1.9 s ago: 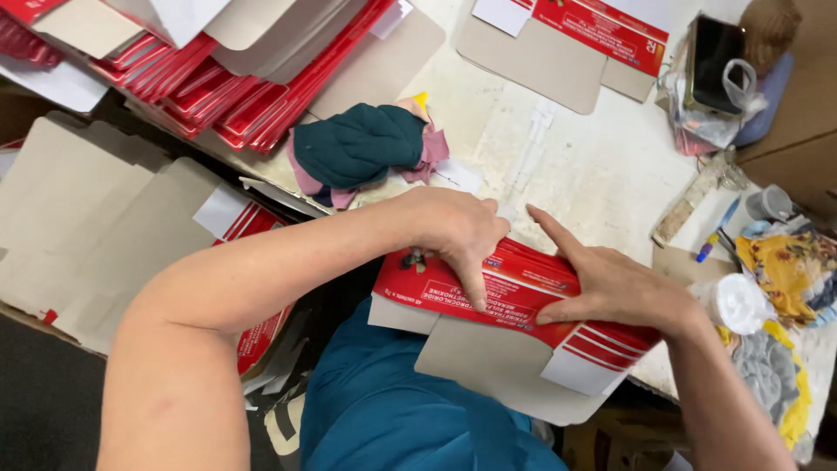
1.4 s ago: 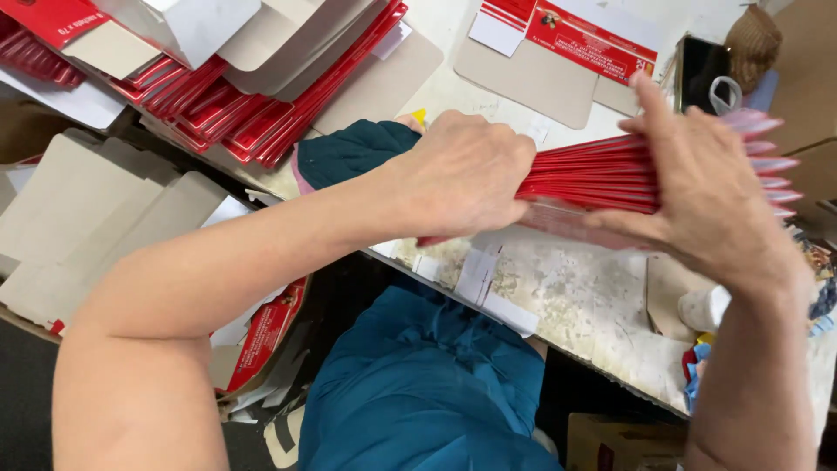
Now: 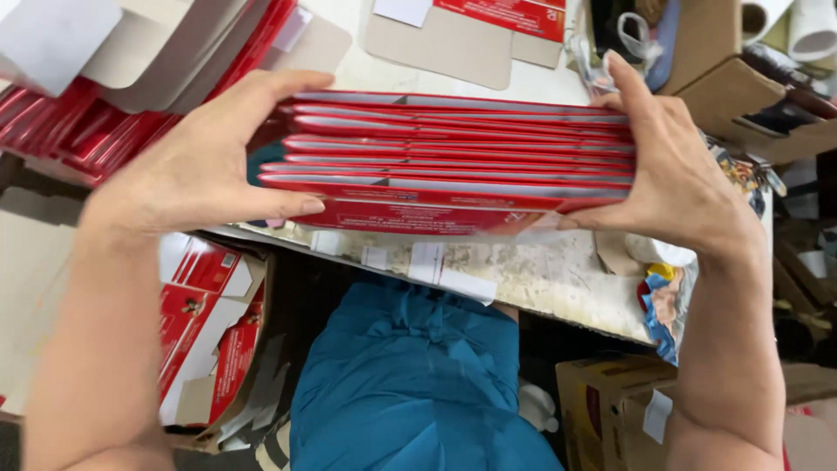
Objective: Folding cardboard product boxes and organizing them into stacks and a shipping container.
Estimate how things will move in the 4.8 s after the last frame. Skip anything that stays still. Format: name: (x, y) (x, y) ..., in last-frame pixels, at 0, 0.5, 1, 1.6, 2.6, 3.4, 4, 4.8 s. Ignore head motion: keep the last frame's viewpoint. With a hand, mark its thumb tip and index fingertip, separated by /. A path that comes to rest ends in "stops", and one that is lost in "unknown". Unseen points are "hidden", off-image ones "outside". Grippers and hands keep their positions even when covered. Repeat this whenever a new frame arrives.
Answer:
stack of folded red cartons: (451, 160) (474, 172) (498, 179) (506, 198) (493, 198) (495, 205) (488, 208) (490, 212)
teal and maroon cloth pad: (265, 164) (265, 164) (279, 167) (391, 129) (396, 117) (353, 85) (401, 117) (403, 113)
left hand: (318, 218)/(330, 98) (406, 202)/(307, 62) (326, 177)/(322, 136) (424, 165)/(426, 133) (402, 172)/(403, 150) (370, 104)/(384, 95) (410, 138)/(411, 105) (411, 138)/(397, 129)
right hand: (568, 233)/(619, 64) (580, 203)/(637, 74) (602, 229)/(677, 96) (596, 250)/(656, 114) (587, 248)/(644, 123) (593, 251)/(652, 121) (588, 254)/(644, 125) (589, 254)/(638, 124)

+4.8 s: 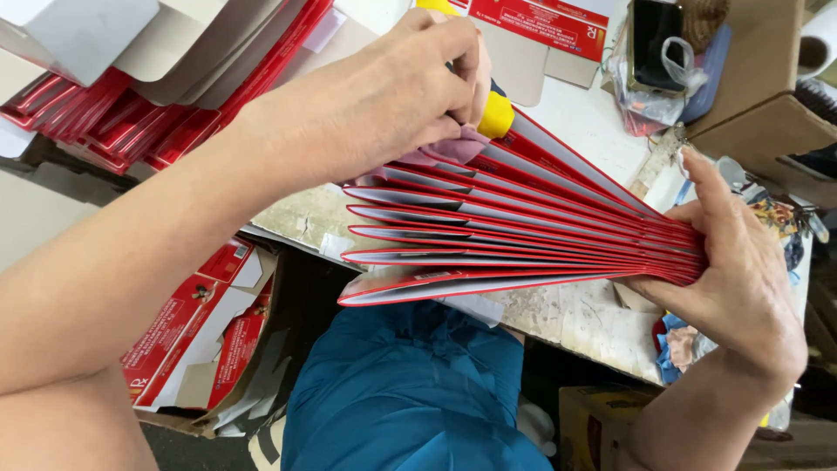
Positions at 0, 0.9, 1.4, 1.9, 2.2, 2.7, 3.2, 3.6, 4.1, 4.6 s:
stack of folded red cartons: (523, 222) (532, 189) (530, 194) (532, 196) (534, 196) (535, 192) (518, 202) (521, 207) (522, 208) (536, 230)
teal and maroon cloth pad: (451, 111) (325, 138) stops
left hand: (459, 137)/(447, 126) (285, 89)/(266, 47) outside outside/(400, 468) outside/(412, 468) (400, 324)/(349, 210) (402, 301)/(371, 213) (406, 303)/(347, 199) (407, 268)/(360, 162) (415, 259)/(397, 146)
right hand: (621, 279)/(695, 151) (632, 271)/(713, 148) (632, 276)/(717, 147) (631, 277)/(719, 154) (634, 278)/(716, 152) (636, 273)/(721, 148) (637, 272)/(731, 143) (638, 275)/(736, 143) (639, 281)/(732, 153) (654, 307)/(759, 175)

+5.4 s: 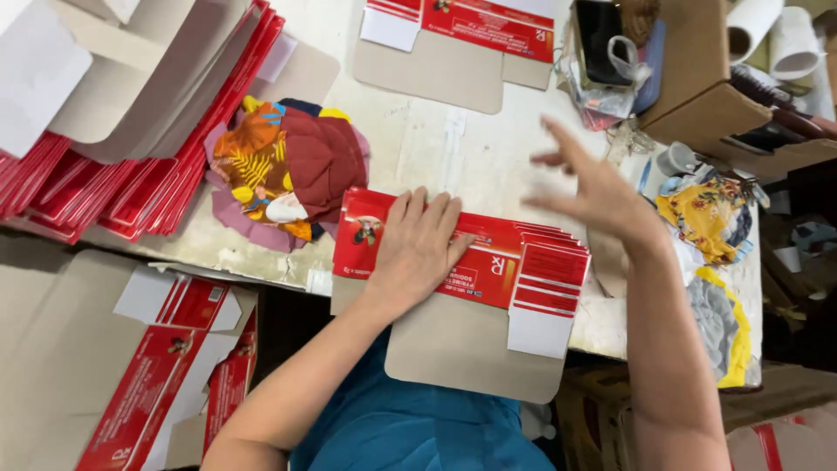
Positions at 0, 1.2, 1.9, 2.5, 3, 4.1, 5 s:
stack of folded red cartons: (464, 281) (468, 343) (395, 278) (470, 380) stops
single red carton blank: (144, 390) (437, 213) (600, 289) (487, 326) (444, 282) (431, 294) (463, 284)
left hand: (469, 238)/(453, 203) (447, 259)/(443, 228) (404, 213)/(396, 164) (422, 258)/(441, 236) (387, 236)/(369, 178) (413, 288)/(374, 235) (433, 275)/(379, 240)
right hand: (521, 215)/(541, 124) (410, 265)/(348, 188) (737, 237)/(779, 189) (565, 285)/(617, 226) (513, 270)/(579, 223) (671, 265)/(685, 233) (640, 234)/(650, 229)

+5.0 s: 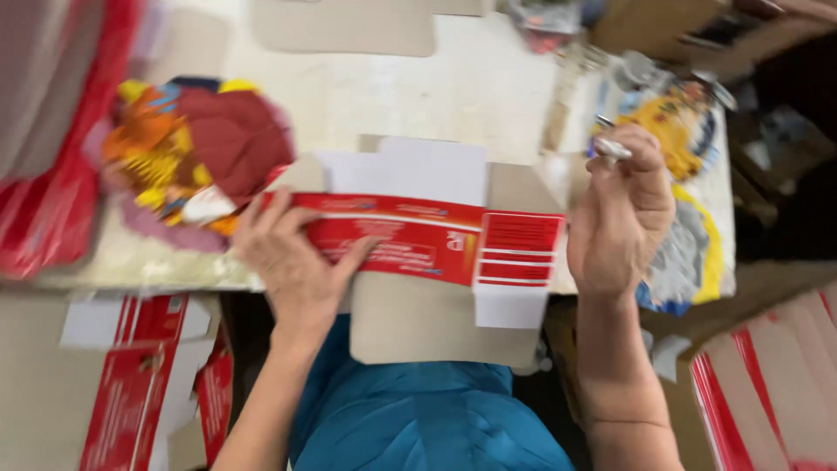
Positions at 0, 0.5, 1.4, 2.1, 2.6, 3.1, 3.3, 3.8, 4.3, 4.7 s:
stack of folded red cartons: (432, 327) (432, 327) (432, 327) (432, 327) (432, 327) (411, 251) (414, 248) (414, 252) (414, 245) (428, 258)
single red carton blank: (418, 242) (405, 249) (431, 284) (468, 298) (403, 292) (405, 260) (408, 259) (408, 256) (407, 251) (419, 277)
left hand: (376, 238)/(304, 206) (378, 237)/(308, 211) (427, 293)/(403, 277) (486, 276)/(461, 266) (370, 253)/(360, 245) (395, 274)/(372, 169) (406, 269)/(386, 169) (402, 268)/(379, 168) (385, 254)/(376, 171) (396, 267)/(371, 207)
right hand: (595, 166)/(604, 159) (423, 213)/(366, 194) (484, 283)/(505, 181) (507, 241)/(469, 142) (508, 213)/(531, 150) (559, 220)/(599, 180) (502, 254)/(555, 202) (557, 229)/(590, 205) (628, 250)/(677, 221) (559, 305)/(660, 229)

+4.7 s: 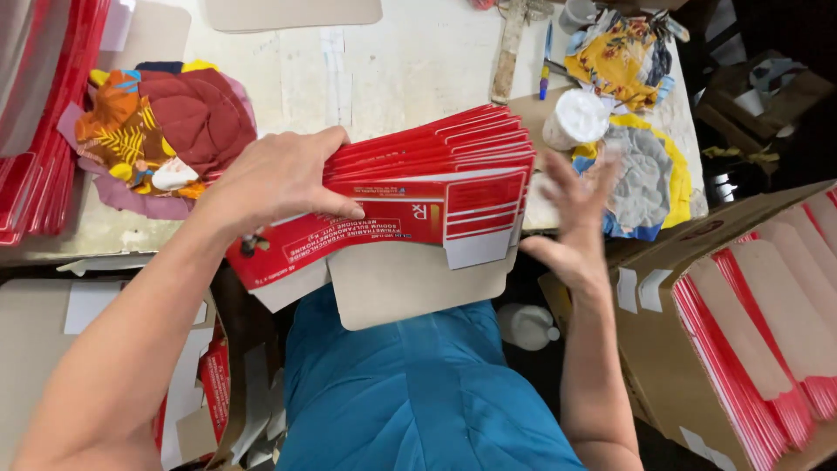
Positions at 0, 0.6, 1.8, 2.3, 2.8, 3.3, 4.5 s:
stack of folded red cartons: (392, 209) (316, 124) (325, 132) (145, 226) outside hidden (283, 77)
left hand: (360, 219)/(330, 165) (305, 177)/(266, 26) (298, 219)/(255, 51) outside outside unknown
right hand: (524, 240)/(620, 154) (441, 200)/(490, 105) (398, 202)/outside (350, 178)/outside (158, 114)/outside (387, 67)/(394, 12) (431, 53)/outside

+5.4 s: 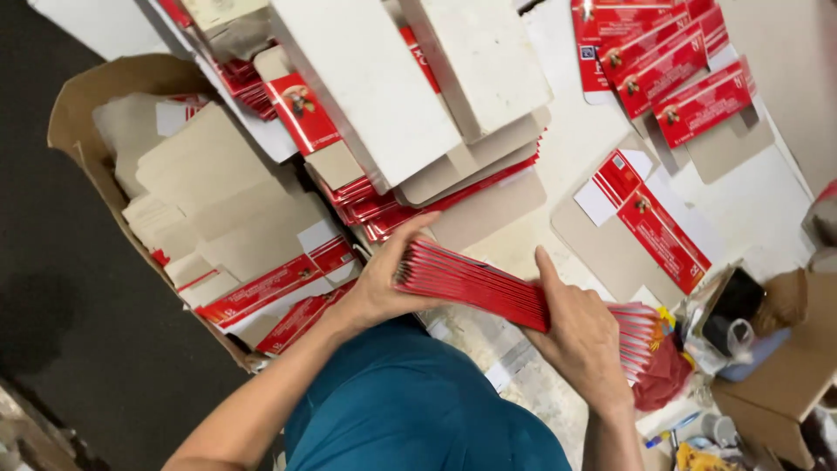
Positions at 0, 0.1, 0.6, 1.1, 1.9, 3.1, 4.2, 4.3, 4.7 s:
stack of folded red cartons: (510, 294) (525, 291) (599, 116) (379, 52) (373, 106) (354, 73) stops
white rectangular block: (366, 85) (366, 85) (366, 85) (366, 85) (366, 85) (411, 194) (381, 194) (375, 196) (366, 201)
white rectangular block: (477, 59) (477, 59) (477, 59) (484, 156) (736, 121) (491, 44) (495, 52) stops
left hand: (448, 310)/(435, 211) (458, 322)/(445, 206) (448, 273)/(427, 176) (247, 129)/(288, 112) (263, 116)/(293, 105) (317, 67)/(325, 65) (281, 129)/(268, 112) (286, 149)/(270, 131) (312, 177)/(294, 154)
right hand: (521, 320)/(543, 251) (549, 325)/(574, 262) (744, 160)/(721, 150) (441, 125)/(484, 52) (730, 144)/(738, 124) (514, 37)/outside (510, 40)/outside (513, 41)/outside (512, 34)/outside

